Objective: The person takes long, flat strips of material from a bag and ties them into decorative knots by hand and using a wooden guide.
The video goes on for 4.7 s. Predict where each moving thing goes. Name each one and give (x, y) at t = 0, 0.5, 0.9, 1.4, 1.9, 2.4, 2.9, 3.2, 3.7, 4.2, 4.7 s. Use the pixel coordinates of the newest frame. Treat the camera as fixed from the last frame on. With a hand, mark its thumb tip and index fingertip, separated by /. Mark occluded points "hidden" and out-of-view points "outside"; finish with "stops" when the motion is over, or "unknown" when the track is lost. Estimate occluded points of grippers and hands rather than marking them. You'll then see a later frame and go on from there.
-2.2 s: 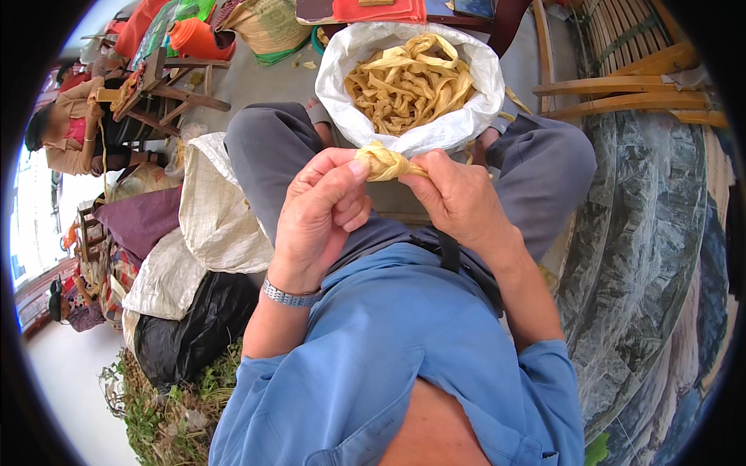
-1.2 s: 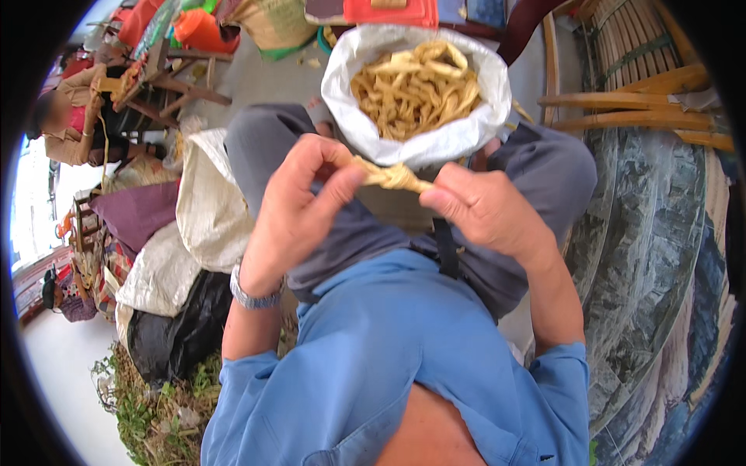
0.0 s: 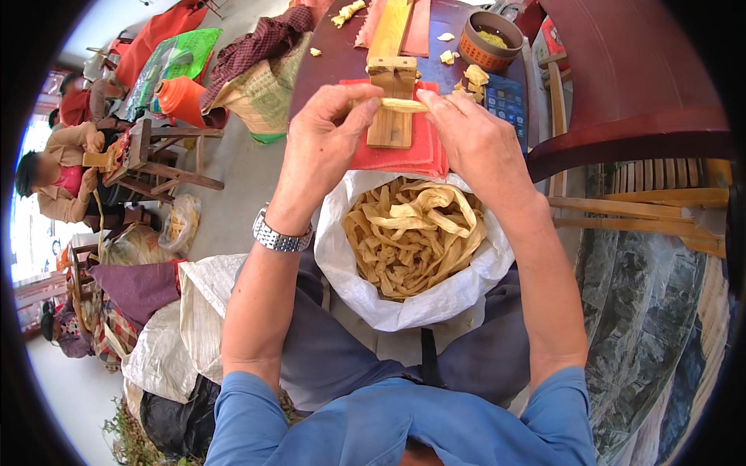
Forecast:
long flat yellow strip: (403, 106) (423, 131) (354, 246) (340, 257) (409, 224) (434, 200) (426, 187) (438, 192) (418, 203) (421, 186) (418, 189)
left hand: (373, 105)/(375, 94) (367, 127)/(358, 129) (389, 177)/(416, 200) (416, 249)/(431, 226) (400, 226)/(411, 208) (428, 211)/(434, 187) (413, 197)/(415, 175) (424, 184)/(412, 173) (407, 188)/(397, 186) (411, 190)/(411, 186) (423, 206)/(410, 202)
right hand: (442, 121)/(429, 94) (445, 143)/(440, 134) (392, 240)/(369, 220) (375, 273)/(373, 250) (425, 202)/(431, 216) (440, 193)/(440, 178) (442, 200)/(442, 178) (463, 188)/(449, 188) (437, 200)/(419, 203) (433, 191)/(427, 181) (432, 197)/(425, 204)

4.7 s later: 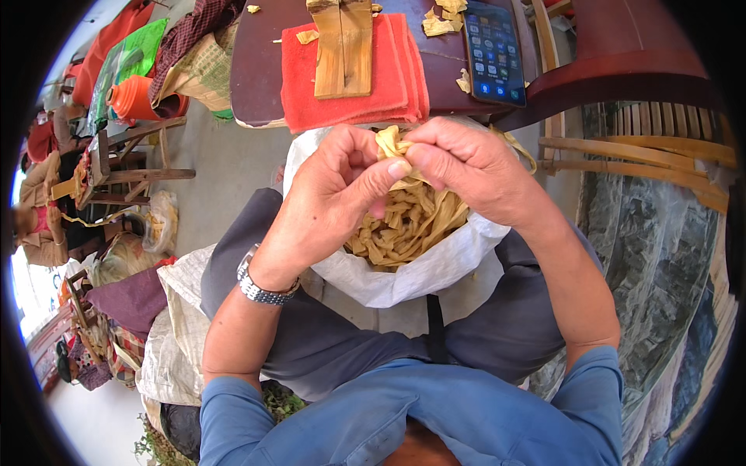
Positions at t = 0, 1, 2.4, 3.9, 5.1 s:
long flat yellow strip: (393, 144) (396, 207) (393, 73) (385, 173) (365, 153)
left hand: (400, 165)/(385, 162) (406, 233)/(398, 196) (316, 79)/(310, 76) (377, 168)/(381, 147) (332, 123)/(333, 150)
right hand: (412, 152)/(405, 162) (393, 213)/(406, 216) (410, 85)/(423, 85) (396, 153)/(397, 175) (401, 150)/(401, 172)

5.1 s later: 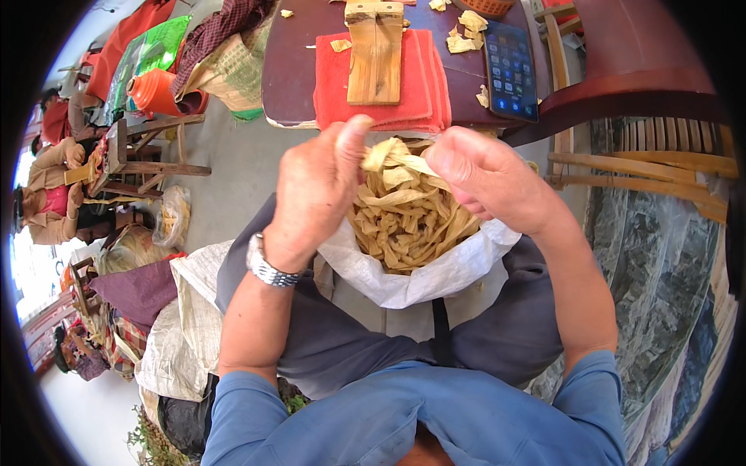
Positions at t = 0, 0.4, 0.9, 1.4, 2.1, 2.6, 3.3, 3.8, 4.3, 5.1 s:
long flat yellow strip: (394, 157) (409, 190) (408, 236) (397, 176) (399, 74) (373, 73) (373, 116) (338, 154) (366, 218) (413, 132)
left hand: (365, 127)/(362, 153) (413, 198)/(410, 165) (393, 250)/(374, 246) (377, 186)/(360, 199) (354, 64)/(346, 58) (388, 111)/(394, 88) (345, 76)/(380, 80) (320, 73)/(345, 89) (302, 78)/(350, 82) (398, 163)/(404, 145)
right hand: (429, 155)/(426, 177) (425, 200)/(437, 188) (438, 246)/(456, 234) (421, 190)/(441, 178) (417, 78)/(430, 86) (386, 84)/(382, 101) (355, 142)/(349, 121) (343, 171)/(364, 159) (360, 243)/(378, 224) (395, 152)/(421, 151)

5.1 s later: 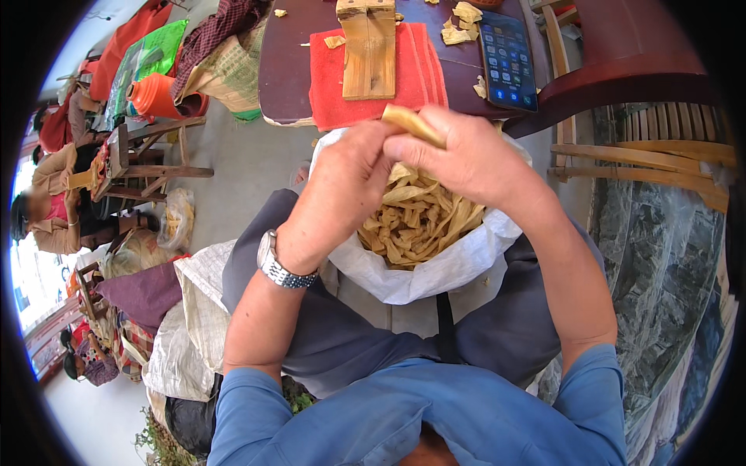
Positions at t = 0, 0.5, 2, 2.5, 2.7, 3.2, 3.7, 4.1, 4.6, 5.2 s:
long flat yellow strip: (410, 125) (406, 253) (427, 163) (421, 181) (417, 162) (414, 165) (396, 157) (408, 167) (417, 189) (414, 169)
left hand: (396, 157)/(401, 138) (418, 265)/(412, 250) (406, 186)/(415, 172) (401, 181)/(416, 170) (399, 171)/(415, 128) (425, 169)/(432, 130) (377, 137)/(371, 144) (390, 150)/(403, 160) (397, 152)/(400, 170) (393, 152)/(396, 157)
right hand: (392, 145)/(419, 144) (415, 268)/(411, 258) (436, 150)/(441, 160) (420, 189)/(428, 191) (426, 168)/(428, 171) (429, 166)/(414, 191) (418, 179)/(422, 200) (423, 173)/(426, 163) (425, 214)/(431, 197) (429, 173)/(439, 158)

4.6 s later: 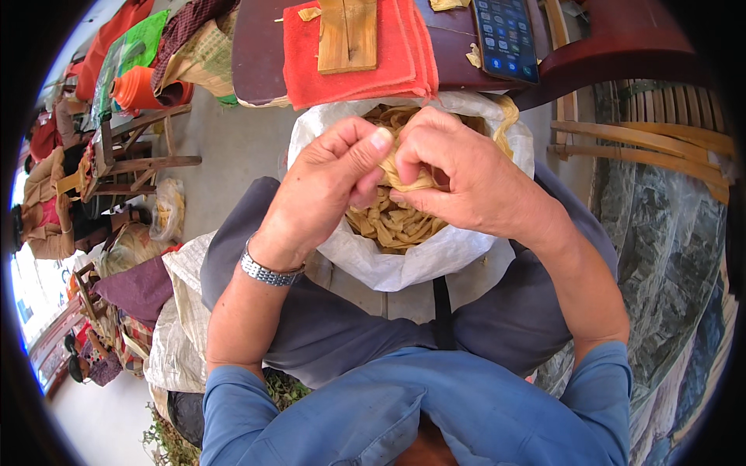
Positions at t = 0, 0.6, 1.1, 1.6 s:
long flat yellow strip: (403, 169) (398, 146) (400, 156) (414, 191)
left hand: (379, 128)/(383, 148) (373, 128)/(379, 134) (397, 164)/(413, 113) (417, 210)/(417, 195)
right hand: (412, 196)/(418, 177) (416, 150)/(427, 133) (427, 162)/(426, 155) (417, 204)/(440, 196)

